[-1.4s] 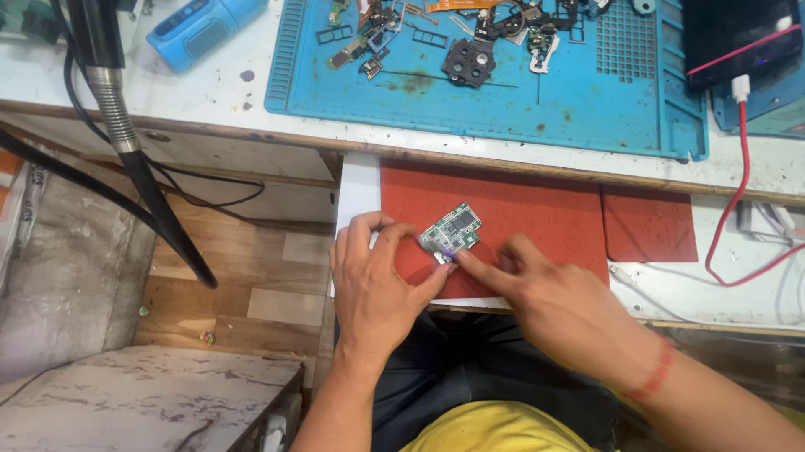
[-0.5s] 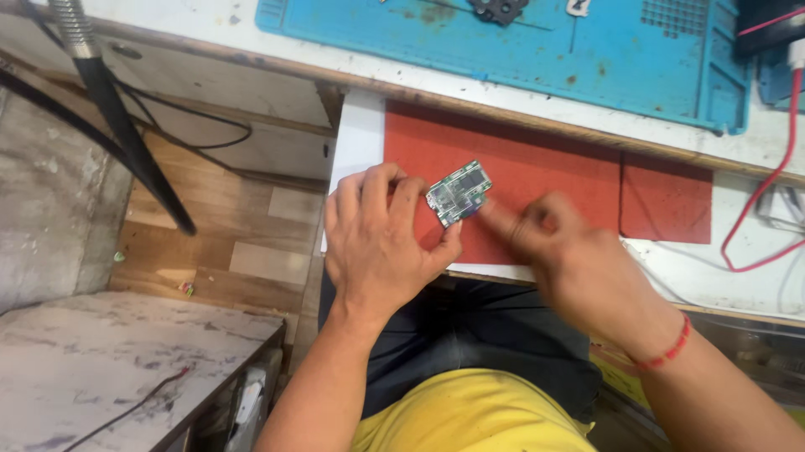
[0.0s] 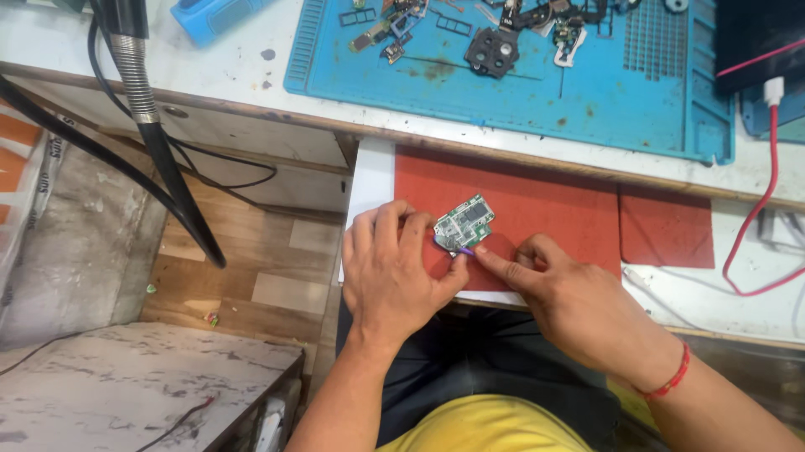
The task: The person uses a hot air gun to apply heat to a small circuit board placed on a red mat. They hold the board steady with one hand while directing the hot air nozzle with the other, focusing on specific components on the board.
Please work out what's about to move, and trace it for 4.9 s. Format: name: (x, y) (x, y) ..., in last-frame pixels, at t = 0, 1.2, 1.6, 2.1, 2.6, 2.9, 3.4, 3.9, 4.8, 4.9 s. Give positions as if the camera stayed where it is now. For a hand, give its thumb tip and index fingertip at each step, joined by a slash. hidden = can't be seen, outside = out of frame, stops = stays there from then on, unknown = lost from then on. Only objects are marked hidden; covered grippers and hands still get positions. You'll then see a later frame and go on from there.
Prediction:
purple toothbrush: (463, 250) (480, 233) (461, 250) (477, 220) (471, 232) (473, 263) (466, 244) (494, 215) (476, 217) (480, 246)
right hand: (521, 287)/(475, 243) (547, 284)/(498, 222) (529, 289)/(480, 243) (541, 274)/(500, 220) (534, 275)/(489, 223) (536, 288)/(473, 244) (536, 290)/(482, 243) (550, 271)/(515, 217) (544, 272)/(503, 222) (540, 287)/(490, 236)

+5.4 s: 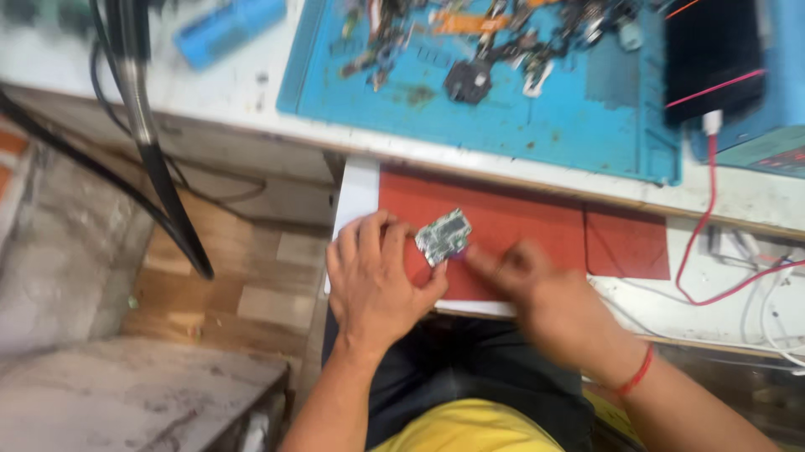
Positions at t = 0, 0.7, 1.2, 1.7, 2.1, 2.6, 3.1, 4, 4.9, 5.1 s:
purple toothbrush: (455, 247) (440, 256) (445, 261) (448, 250) (441, 249) (436, 261) (446, 262) (463, 234) (454, 261) (448, 260)
left hand: (438, 266)/(408, 231) (436, 275)/(404, 246) (437, 272)/(404, 242) (440, 274)/(409, 248) (441, 273)/(407, 233) (440, 270)/(411, 235) (439, 275)/(409, 247) (446, 275)/(418, 243) (448, 272)/(408, 248) (445, 276)/(408, 250)
right hand: (524, 301)/(474, 250) (494, 303)/(455, 255) (493, 298)/(455, 254) (508, 290)/(464, 245) (504, 288)/(455, 243) (499, 290)/(454, 247) (503, 295)/(461, 253) (528, 282)/(479, 239) (510, 298)/(465, 256) (502, 295)/(457, 253)

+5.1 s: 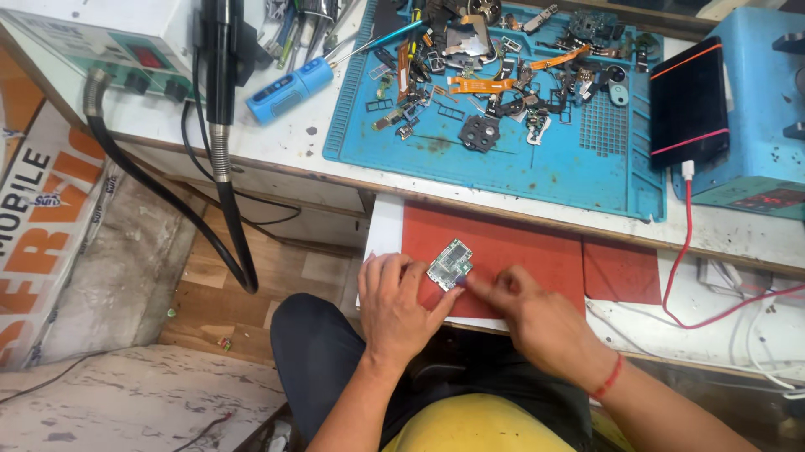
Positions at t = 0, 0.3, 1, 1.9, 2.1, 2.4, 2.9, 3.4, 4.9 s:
purple toothbrush: (458, 277) (460, 252) (466, 258) (442, 285) (454, 263) (447, 282) (452, 261) (462, 244) (454, 275)
right hand: (504, 310)/(466, 272) (515, 299)/(477, 256) (515, 299)/(480, 260) (498, 320)/(455, 279) (511, 313)/(475, 270) (504, 316)/(460, 276) (502, 307)/(466, 263) (504, 288)/(478, 249) (506, 315)/(457, 270)

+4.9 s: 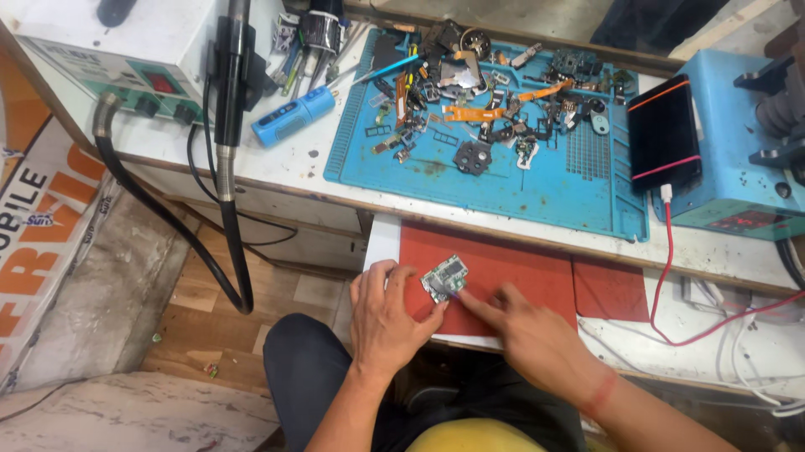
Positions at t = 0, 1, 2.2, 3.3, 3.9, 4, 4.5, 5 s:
purple toothbrush: (448, 289) (439, 290) (448, 275) (464, 255) (438, 284) (465, 283) (456, 277) (456, 260)
right hand: (498, 327)/(451, 284) (483, 325)/(452, 286) (491, 308)/(462, 273) (502, 298)/(479, 261) (490, 316)/(448, 275) (512, 316)/(470, 274) (501, 324)/(470, 276) (499, 302)/(470, 262)

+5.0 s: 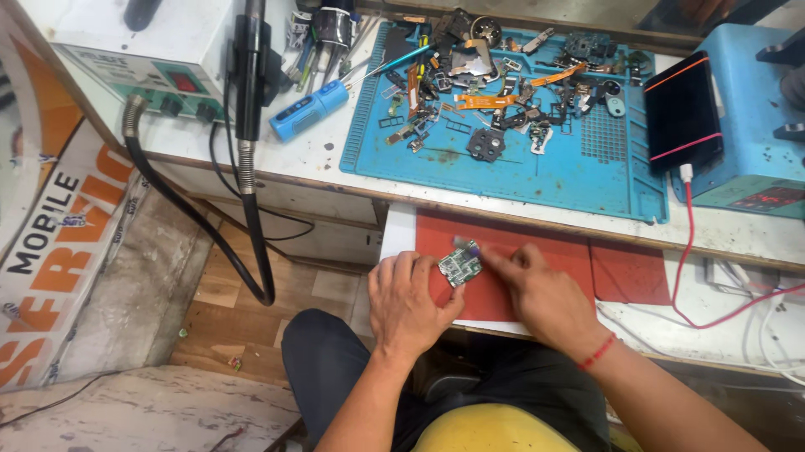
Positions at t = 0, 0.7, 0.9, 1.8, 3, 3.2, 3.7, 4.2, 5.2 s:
purple toothbrush: (470, 249) (472, 259) (464, 273) (474, 276) (463, 281) (462, 285) (457, 277) (466, 280) (475, 283)
right hand: (514, 289)/(485, 250) (521, 302)/(487, 262) (505, 306)/(469, 265) (526, 311)/(481, 267) (511, 311)/(472, 273) (508, 311)/(476, 278) (503, 309)/(471, 276) (511, 314)/(477, 278) (513, 307)/(474, 267)

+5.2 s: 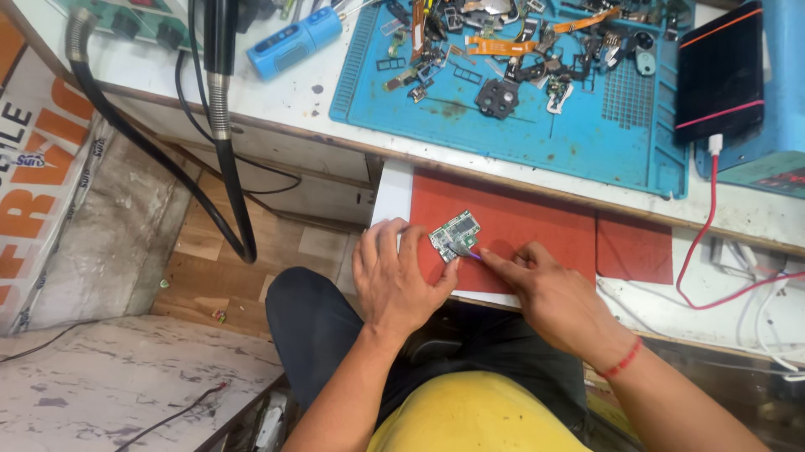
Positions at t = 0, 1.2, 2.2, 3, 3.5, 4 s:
purple toothbrush: (468, 252) (479, 228) (464, 240) (453, 257) (459, 253) (467, 239)
right hand: (506, 280)/(468, 236) (531, 279)/(490, 229) (513, 281)/(479, 235) (505, 291)/(472, 253) (511, 290)/(471, 247) (511, 280)/(477, 241)

